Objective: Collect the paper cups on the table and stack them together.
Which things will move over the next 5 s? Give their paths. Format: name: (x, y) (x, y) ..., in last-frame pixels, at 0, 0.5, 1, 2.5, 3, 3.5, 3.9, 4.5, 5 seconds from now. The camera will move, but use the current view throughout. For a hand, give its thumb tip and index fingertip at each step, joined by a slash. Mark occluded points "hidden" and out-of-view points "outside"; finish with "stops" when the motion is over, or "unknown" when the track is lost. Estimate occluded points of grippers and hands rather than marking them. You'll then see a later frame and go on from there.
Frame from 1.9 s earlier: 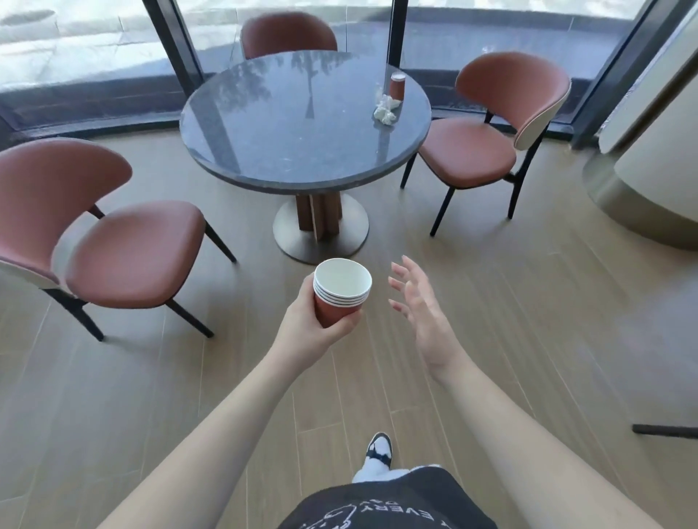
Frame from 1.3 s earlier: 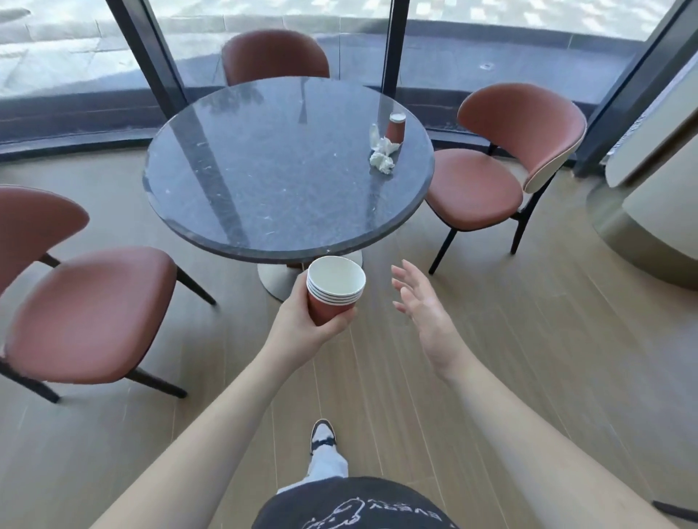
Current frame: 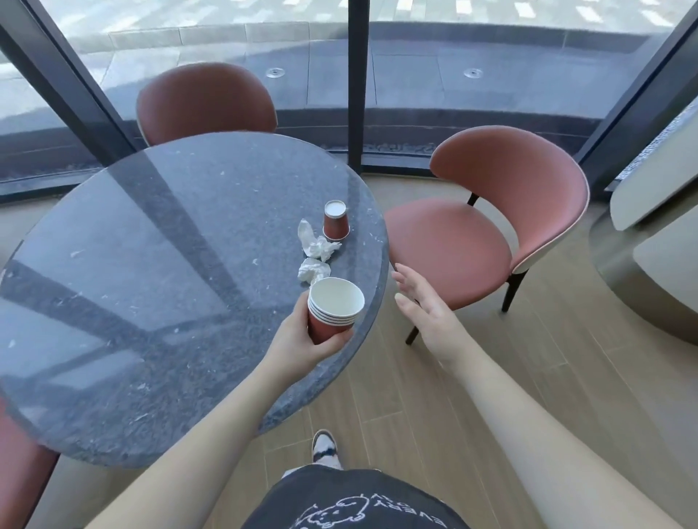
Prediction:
stack of red paper cups: (334, 311) (313, 237) (321, 215) (310, 211) (301, 220) (294, 220) (291, 219) (295, 216) (398, 212)
single red paper cup: (336, 220) (336, 220) (336, 216) (295, 178) (289, 202) (294, 213) (293, 218) hidden hidden
left hand: (353, 334)/(334, 289) (330, 252)/(310, 221) (338, 224)/(313, 201) (328, 216)/(303, 199) (319, 223)/(297, 203) (313, 218)/(284, 203) (311, 222)/(283, 200) (314, 226)/(290, 206) (412, 232)/(400, 201)
right hand: (393, 296)/(393, 266) (361, 221)/(356, 208) (334, 206)/(332, 184) (310, 175)/(297, 170) (305, 206)/(294, 184) (300, 209)/(293, 173) (294, 211)/(288, 187) (302, 209)/(308, 191) (428, 190)/(428, 191)

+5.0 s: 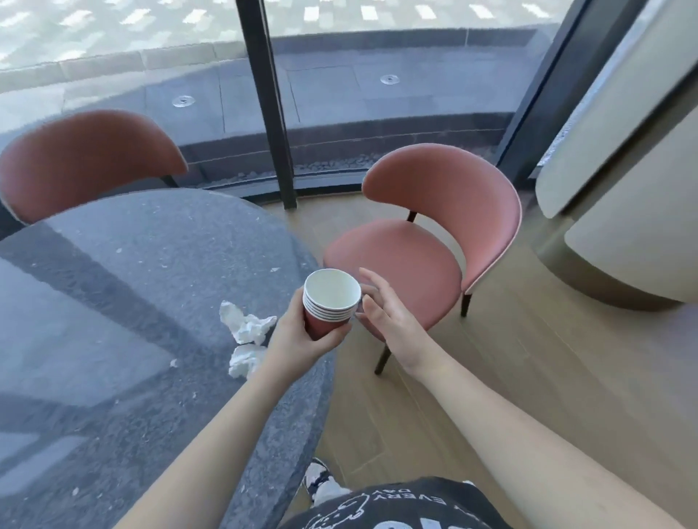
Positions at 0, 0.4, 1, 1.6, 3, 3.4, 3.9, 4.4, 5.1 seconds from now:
stack of red paper cups: (329, 304) (533, 323) outside outside hidden hidden hidden hidden hidden
left hand: (350, 328)/(329, 288) (547, 355)/(530, 299) outside outside unknown
right hand: (356, 294)/(360, 270) (622, 317)/(573, 291) outside outside unknown

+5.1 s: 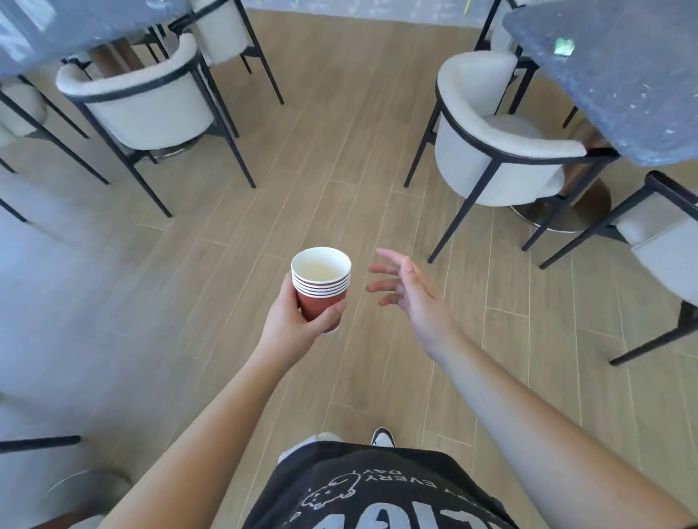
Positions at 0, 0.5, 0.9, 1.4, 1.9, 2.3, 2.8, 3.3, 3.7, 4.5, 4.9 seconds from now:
stack of red paper cups: (321, 287) (297, 165) (288, 72) (317, 7) outside outside outside outside outside outside outside
left hand: (341, 304)/(315, 268) (314, 173)/(294, 155) (303, 81)/(285, 61) (331, 13)/outside outside outside outside outside outside outside outside
right hand: (400, 260)/(375, 255) (365, 142)/(350, 147) (349, 60)/(338, 69) outside outside outside outside outside outside outside outside

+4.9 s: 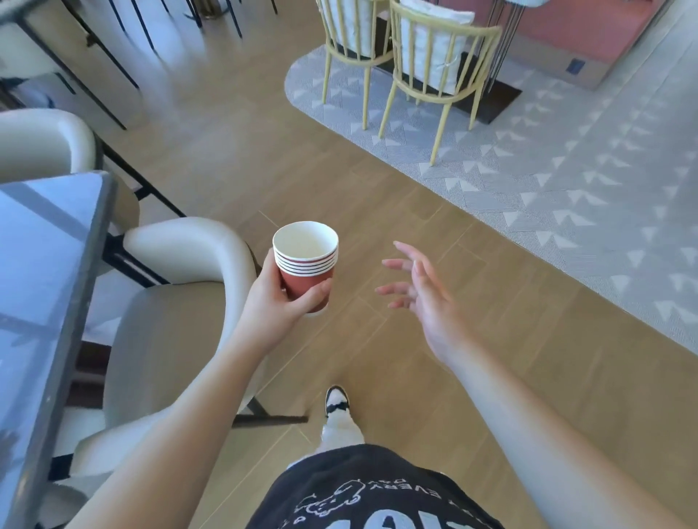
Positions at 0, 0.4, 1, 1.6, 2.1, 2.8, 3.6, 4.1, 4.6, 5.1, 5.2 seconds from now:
stack of red paper cups: (305, 263) (287, 152) (302, 66) (263, 8) outside outside outside outside outside outside outside
left hand: (330, 280)/(302, 241) (302, 167)/(283, 135) (314, 70)/(296, 61) (274, 13)/(260, 6) outside outside outside outside outside outside outside
right hand: (411, 259)/(391, 244) (359, 139)/(349, 139) (356, 52)/(344, 56) outside outside outside outside outside outside outside outside

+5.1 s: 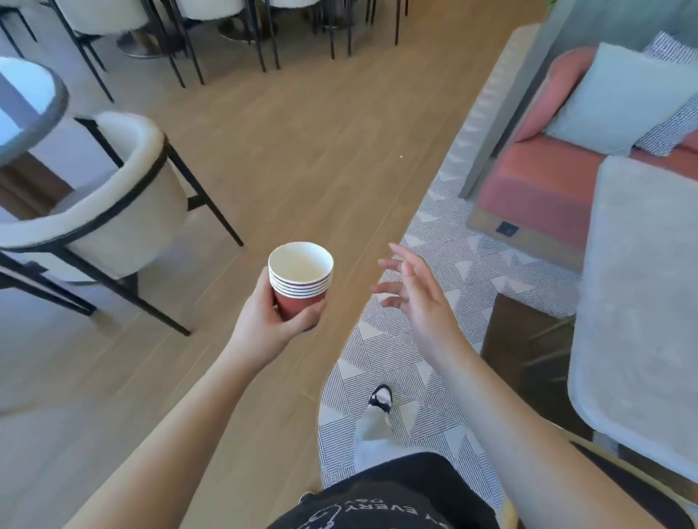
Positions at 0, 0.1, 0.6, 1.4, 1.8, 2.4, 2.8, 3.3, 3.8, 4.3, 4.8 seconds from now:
stack of red paper cups: (300, 281) (328, 245) (380, 115) (380, 17) outside outside outside outside outside outside outside
left hand: (322, 305)/(299, 265) (346, 266)/(325, 233) (396, 127)/(378, 105) (390, 24)/(381, 13) outside outside outside outside outside outside outside
right hand: (402, 261)/(389, 244) (416, 231)/(403, 216) (455, 113)/(444, 105) (434, 17)/(426, 14) outside outside outside outside outside outside outside

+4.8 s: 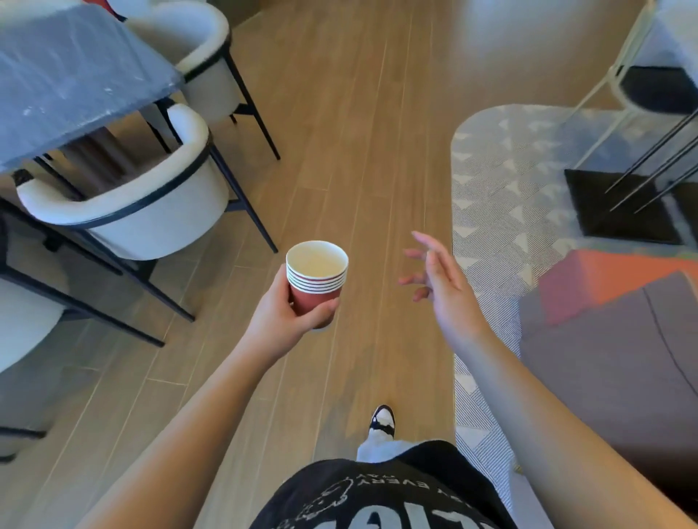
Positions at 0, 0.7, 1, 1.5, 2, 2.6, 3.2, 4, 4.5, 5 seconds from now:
stack of red paper cups: (316, 280) (308, 118) (298, 60) (317, 14) outside outside outside outside outside outside
left hand: (334, 302)/(311, 260) (324, 129)/(303, 107) (311, 72)/(294, 49) (327, 21)/(313, 6) outside outside outside outside outside outside
right hand: (429, 251)/(411, 236) (379, 104)/(366, 97) (345, 49)/(333, 42) (360, 4)/outside outside outside outside outside outside outside

